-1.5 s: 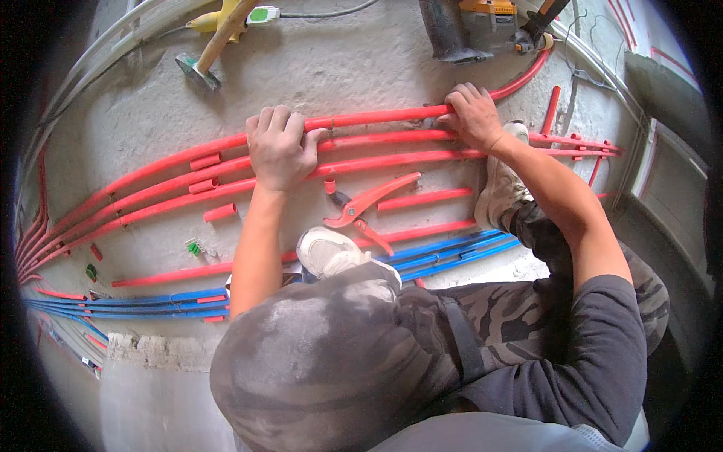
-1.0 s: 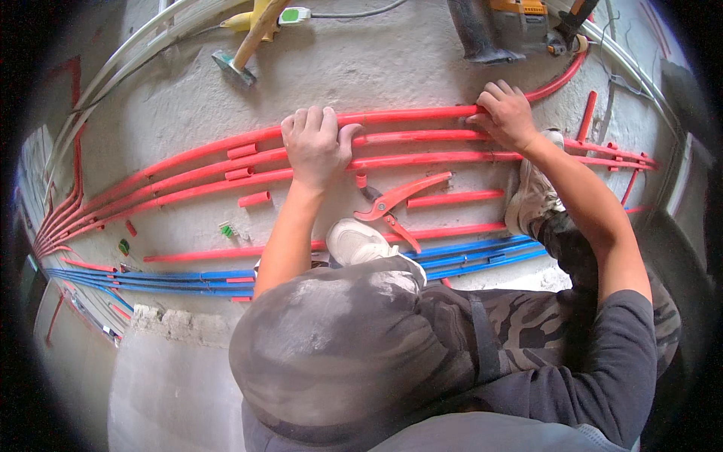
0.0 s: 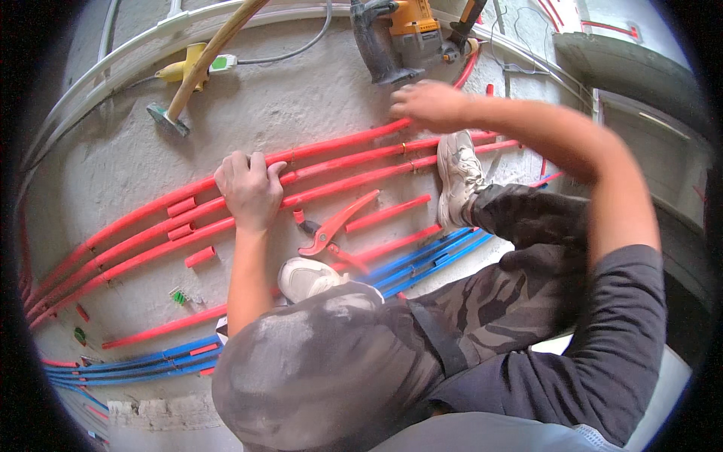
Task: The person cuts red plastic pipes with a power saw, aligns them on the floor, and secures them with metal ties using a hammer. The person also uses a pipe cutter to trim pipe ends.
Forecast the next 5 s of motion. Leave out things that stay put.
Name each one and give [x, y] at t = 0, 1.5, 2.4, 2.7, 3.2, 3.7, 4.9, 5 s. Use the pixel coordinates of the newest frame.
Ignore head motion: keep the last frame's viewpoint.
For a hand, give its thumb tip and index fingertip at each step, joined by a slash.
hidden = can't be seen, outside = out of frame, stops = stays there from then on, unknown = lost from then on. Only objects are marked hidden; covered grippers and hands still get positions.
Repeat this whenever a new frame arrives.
orange and gray rotary hammer drill: [416, 31] [398, 27] [416, 28] [427, 52] [583, 91] [558, 2] [509, 27] [509, 29]
long curved red plastic pipe: [333, 144] [432, 131] stops
left hand: [280, 164]/[262, 167] [495, 48]/[485, 42] [472, 35]/[434, 19] [568, 49]/[538, 27] [568, 154]/[544, 133] [531, 58]/[513, 52] [503, 86]/[488, 87] [502, 88]/[486, 89]
right hand: [407, 131]/[399, 115] [441, 126]/[442, 124] [495, 131]/[490, 130] [479, 94]/[458, 83] unknown

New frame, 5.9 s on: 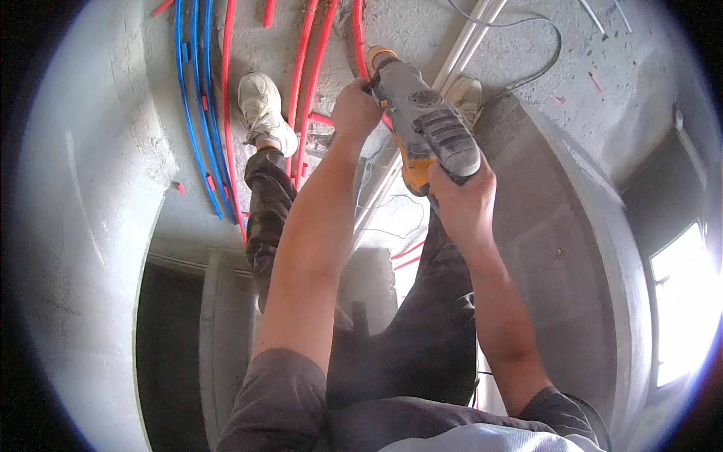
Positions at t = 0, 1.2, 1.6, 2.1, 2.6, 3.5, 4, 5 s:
orange and gray rotary hammer drill: [420, 116] [407, 126] [401, 123] [381, 113] [384, 104] [387, 134] [376, 131] [392, 143]
left hand: [373, 96]/[371, 87] [365, 101]/[356, 92] [367, 100]/[360, 88] [354, 95]/[355, 83] [350, 85]/[349, 73] [352, 112]/[351, 98] [346, 113]/[350, 97] [363, 121]/[358, 104]
right hand: [433, 165]/[439, 149] [413, 184]/[423, 163] [410, 191]/[422, 163] [384, 178]/[408, 151] [391, 168]/[408, 142] [392, 198]/[409, 174] [384, 195]/[400, 169] [397, 218]/[415, 185]

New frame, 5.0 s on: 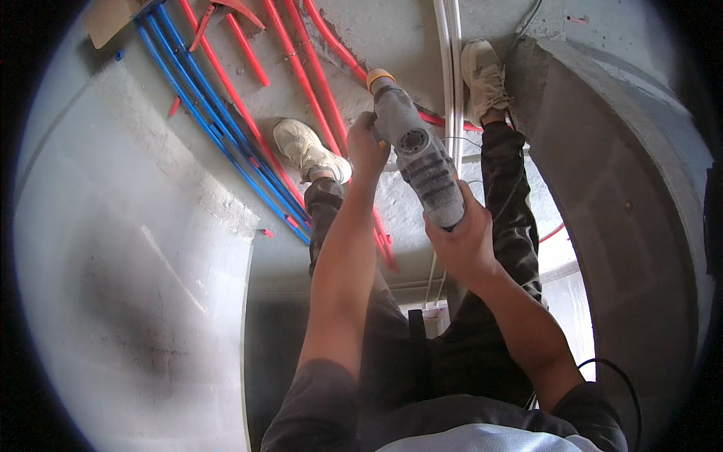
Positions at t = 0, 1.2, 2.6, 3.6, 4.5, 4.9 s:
orange and gray rotary hammer drill: [415, 145] [433, 98] [436, 129] [407, 154] [309, 264] [353, 283]
left hand: [388, 131]/[377, 117] [401, 100]/[387, 93] [405, 118]/[394, 110] [399, 143]/[386, 129] [289, 243]/[291, 225] [326, 262]/[326, 247]
right hand: [431, 220]/[441, 182] [448, 142]/[454, 116] [456, 193]/[460, 163] [418, 224]/[423, 191] [315, 337]/[321, 309] [358, 344]/[366, 322]

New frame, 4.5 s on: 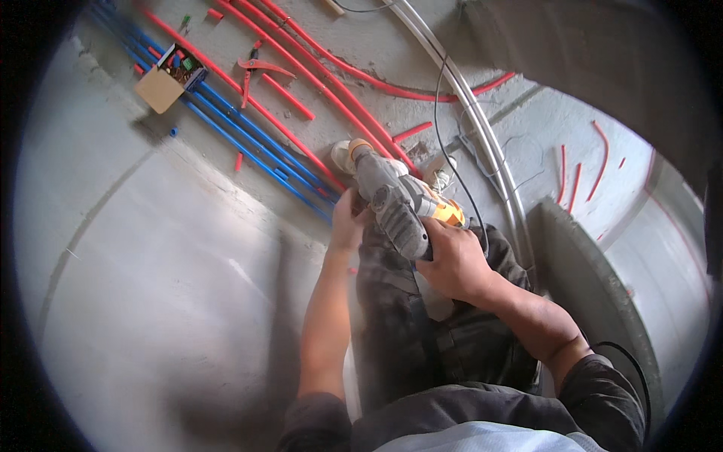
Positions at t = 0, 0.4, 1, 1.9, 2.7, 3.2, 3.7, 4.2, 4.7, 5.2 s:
orange and gray rotary hammer drill: [395, 201] [439, 204] [473, 190] [441, 157] [420, 154] [417, 161] [423, 156] [448, 155] [451, 151] [448, 149]
left hand: [373, 205]/[370, 191] [410, 202]/[406, 195] [451, 183]/[438, 172] [421, 135]/[411, 140] [390, 131]/[404, 141] [381, 141]/[392, 152] [389, 133]/[404, 137] [420, 131]/[415, 142] [430, 137]/[427, 127] [423, 122]/[411, 132]
right hand: [423, 259]/[419, 223] [468, 259]/[466, 231] [484, 241]/[485, 215] [454, 184]/[450, 168] [435, 186]/[435, 175] [435, 194]/[437, 182] [441, 186]/[444, 172] [469, 170]/[468, 169] [470, 165]/[464, 158] [462, 168]/[457, 162]

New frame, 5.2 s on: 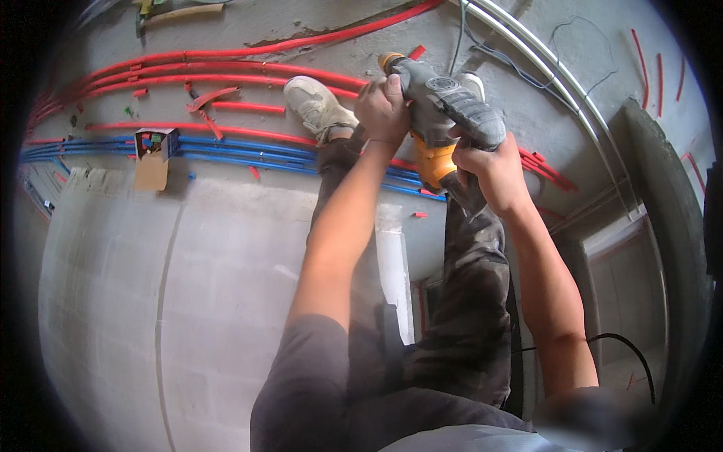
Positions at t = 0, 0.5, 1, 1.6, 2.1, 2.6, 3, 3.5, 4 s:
orange and gray rotary hammer drill: [441, 111] [417, 135] [457, 131] [462, 129] [462, 124] [460, 117] [446, 126] [441, 123] [441, 129]
left hand: [394, 77]/[392, 89] [372, 95]/[391, 102] [397, 83]/[394, 98] [437, 112]/[411, 92] [424, 103]/[408, 87] [417, 101]/[410, 86] [412, 108]/[403, 86] [413, 97]/[396, 98] [419, 104]/[401, 97]
right hand: [457, 155]/[453, 139] [424, 192]/[425, 168] [493, 167]/[488, 147] [490, 161]/[491, 151] [486, 150]/[483, 139] [479, 150]/[477, 138] [462, 166]/[462, 158] [459, 165]/[459, 155] [451, 176]/[451, 164]

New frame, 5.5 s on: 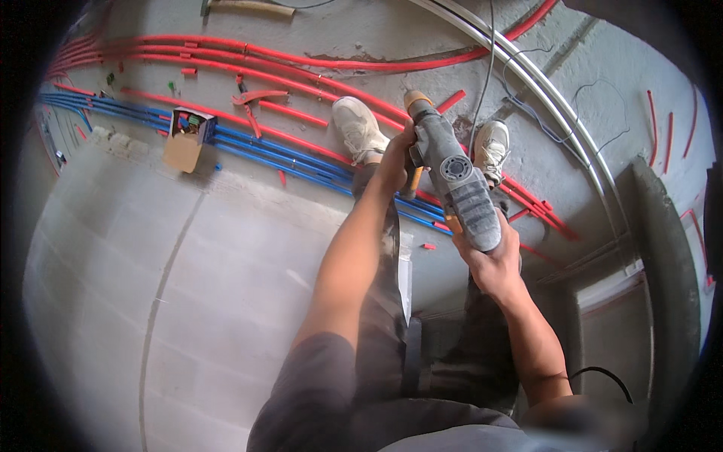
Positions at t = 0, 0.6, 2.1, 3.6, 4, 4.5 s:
orange and gray rotary hammer drill: [452, 172] [419, 131] [422, 128] [384, 144] [381, 137] [411, 168]
left hand: [407, 121]/[428, 127] [377, 93]/[400, 114] [373, 94]/[391, 104] [363, 109]/[382, 108] [368, 109]/[381, 108] [388, 123]/[395, 124]
right hand: [459, 234]/[467, 214] [418, 187]/[424, 174] [436, 178]/[442, 163] [384, 209]/[383, 186] [385, 191]/[394, 166] [420, 222]/[427, 200]

